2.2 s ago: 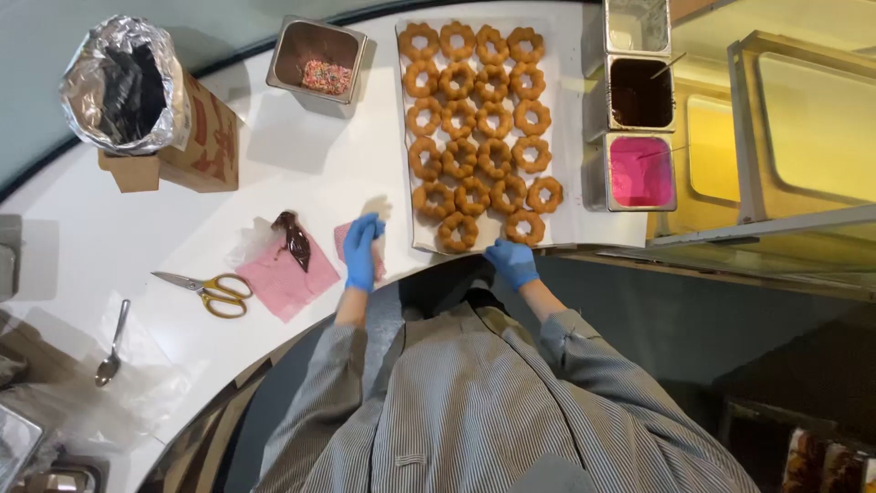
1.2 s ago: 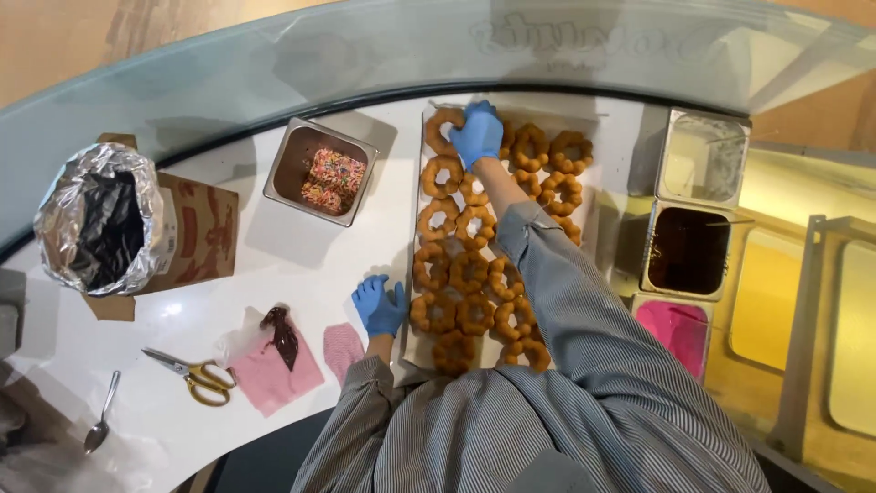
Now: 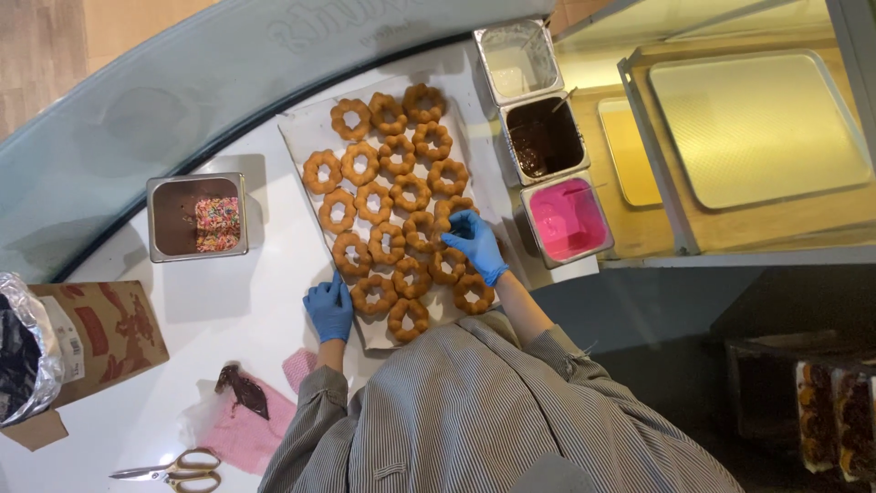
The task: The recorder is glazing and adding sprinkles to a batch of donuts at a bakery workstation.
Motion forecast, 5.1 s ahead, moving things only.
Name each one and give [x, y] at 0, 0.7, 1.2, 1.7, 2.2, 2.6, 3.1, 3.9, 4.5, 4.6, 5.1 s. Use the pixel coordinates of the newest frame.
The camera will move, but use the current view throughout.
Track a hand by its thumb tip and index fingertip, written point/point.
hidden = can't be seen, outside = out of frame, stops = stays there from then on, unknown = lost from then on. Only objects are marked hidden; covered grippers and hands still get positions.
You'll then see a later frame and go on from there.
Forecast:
flower-shaped ring donut: [454, 215] [514, 104] [514, 59] [538, 39] [518, 30] [323, 118] [312, 120] stops
flower-shaped ring donut: [350, 119] [350, 119] [350, 119] [350, 119] [350, 119] [356, 112] [363, 101] [515, 53] [542, 51] [553, 49] [434, 63]
left hand: [345, 287]/[339, 272] [349, 285]/[344, 270] [347, 284]/[342, 266] [350, 284]/[345, 269] [333, 279]/[332, 283] [332, 282]/[333, 294] stops
right hand: [443, 236]/[449, 222] [513, 131]/[527, 118] [516, 80]/[519, 64] [540, 62]/[548, 43] [555, 39]/[544, 35] [346, 115]/[349, 104] [372, 96]/[386, 84] [520, 74]/[528, 53] [562, 62]/[569, 47] [580, 65]/[585, 51] [473, 64]/[467, 57]

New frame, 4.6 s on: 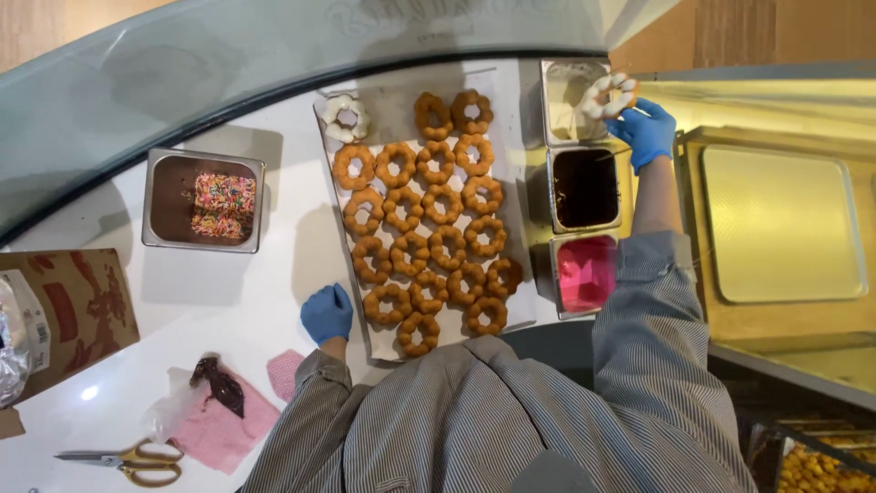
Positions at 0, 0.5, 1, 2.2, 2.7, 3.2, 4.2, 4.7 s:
flower-shaped ring donut: [609, 96] [494, 86] [397, 105] stops
flower-shaped ring donut: [433, 116] [433, 116] [442, 100] [607, 96] [494, 99] [437, 99] stops
flower-shaped ring donut: [471, 112] [471, 112] [471, 112] [471, 112] [471, 112] [482, 106] [573, 92] [633, 82]
right hand: [625, 113]/[631, 100] [523, 90]/[517, 82] [440, 126]/[447, 116] [624, 108]/[626, 91] [519, 102]/[511, 94] [491, 98]/[501, 84] [571, 108]/[579, 96] [650, 99]/[638, 89]

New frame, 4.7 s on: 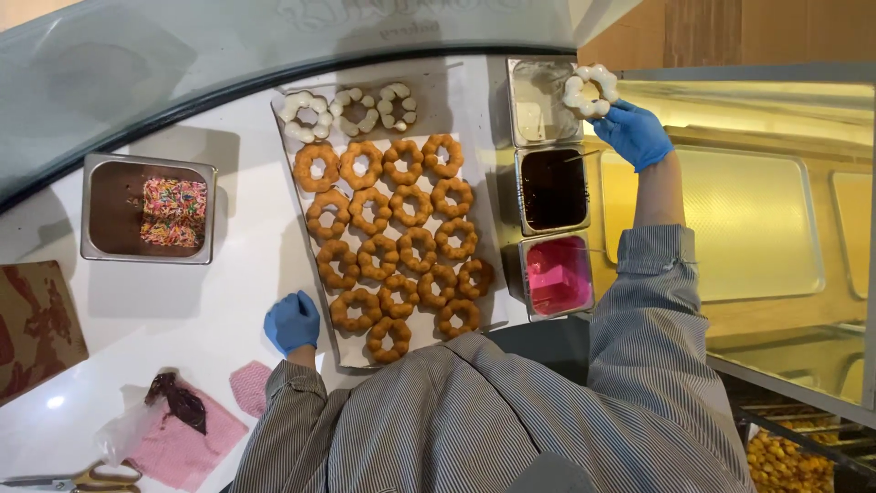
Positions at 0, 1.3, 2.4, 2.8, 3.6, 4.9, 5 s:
flower-shaped ring donut: [590, 92] [431, 97] stops
flower-shaped ring donut: [316, 167] [409, 174] [529, 92] [566, 90] [309, 162] stops
flower-shaped ring donut: [361, 164] [361, 164] [361, 164] [361, 164] [361, 164] [524, 105] [526, 105]
right hand: [609, 108]/[598, 98] [414, 165]/[428, 164] [523, 107]/[530, 95] [582, 106]/[578, 92] [334, 185]/[343, 183] [522, 112]/[526, 105] [522, 117]/[529, 107]

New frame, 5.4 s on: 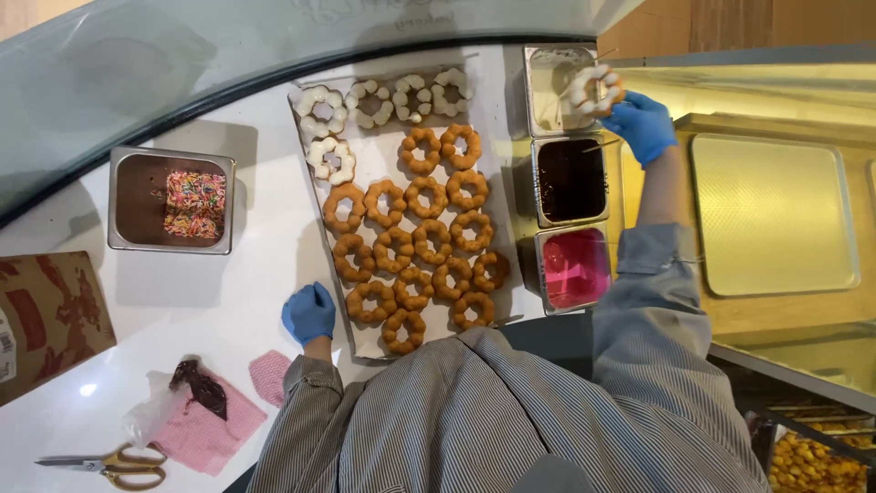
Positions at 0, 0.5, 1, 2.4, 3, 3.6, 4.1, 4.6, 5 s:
flower-shaped ring donut: [597, 90] [391, 145] [370, 145] stops
flower-shaped ring donut: [420, 151] [423, 143] [426, 134] [560, 76] [414, 142] stops
flower-shaped ring donut: [460, 147] [460, 147] [460, 147] [460, 147] [456, 141] [561, 72] [578, 69] [541, 84] [455, 129]
right hand: [614, 107]/[614, 94] [410, 145]/[408, 134] [425, 145]/[441, 129] [581, 96]/[574, 85] [458, 140]/[478, 118] [555, 87]/[568, 77] [572, 90]/[586, 75] [566, 99]/[557, 90] [471, 140]/[479, 128]

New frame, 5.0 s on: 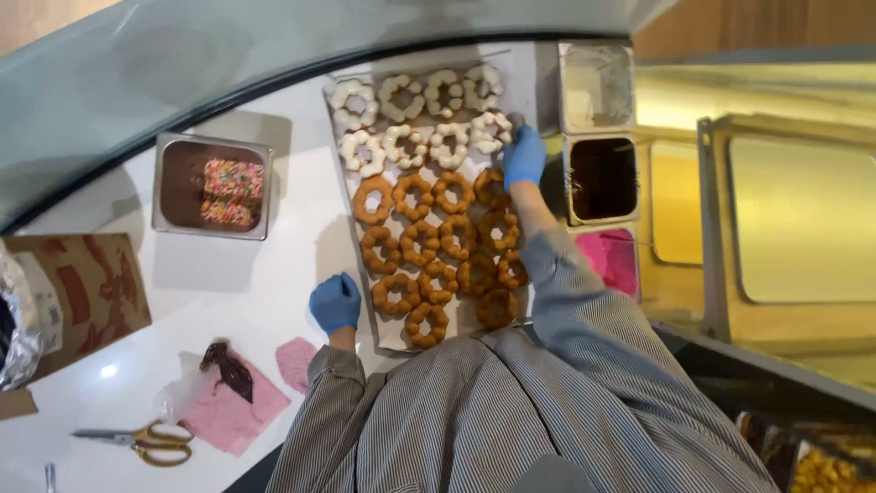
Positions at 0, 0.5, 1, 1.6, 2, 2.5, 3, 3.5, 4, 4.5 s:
flower-shaped ring donut: [372, 200] [379, 193] [601, 77] [597, 76] [600, 79] [577, 76] [371, 188] stops
flower-shaped ring donut: [412, 196] [412, 196] [412, 196] [412, 196] [412, 196] [412, 196] [411, 187] [492, 136] [577, 92] [629, 77]
right hand: [505, 143]/[515, 132] [376, 192]/[391, 182] [594, 88]/[615, 74] [586, 95]/[601, 82] [598, 96]/[607, 79] [611, 85]/[599, 77] [413, 170]/[427, 160] [516, 138]/[520, 141] [576, 100]/[580, 91] [650, 91]/[646, 79]

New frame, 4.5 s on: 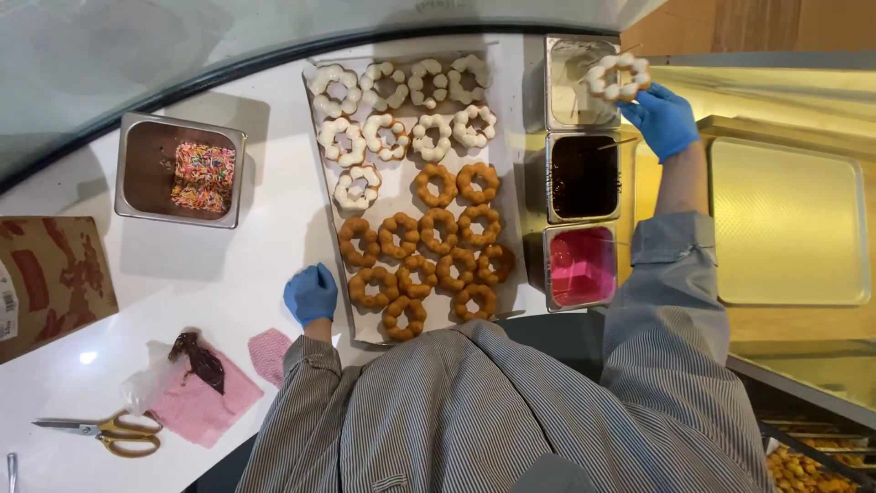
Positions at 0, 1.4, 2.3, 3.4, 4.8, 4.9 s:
flower-shaped ring donut: [619, 77] [396, 182] stops
flower-shaped ring donut: [435, 185] [543, 97] [621, 65] [441, 183] stops
flower-shaped ring donut: [478, 182] [478, 182] [478, 182] [574, 74] [489, 171] [483, 171]
right hand: [639, 92]/[635, 78] [554, 109]/[564, 100] [635, 86]/[634, 73] [591, 75]/[602, 78] [496, 182]/[503, 173] [495, 184]/[503, 175]

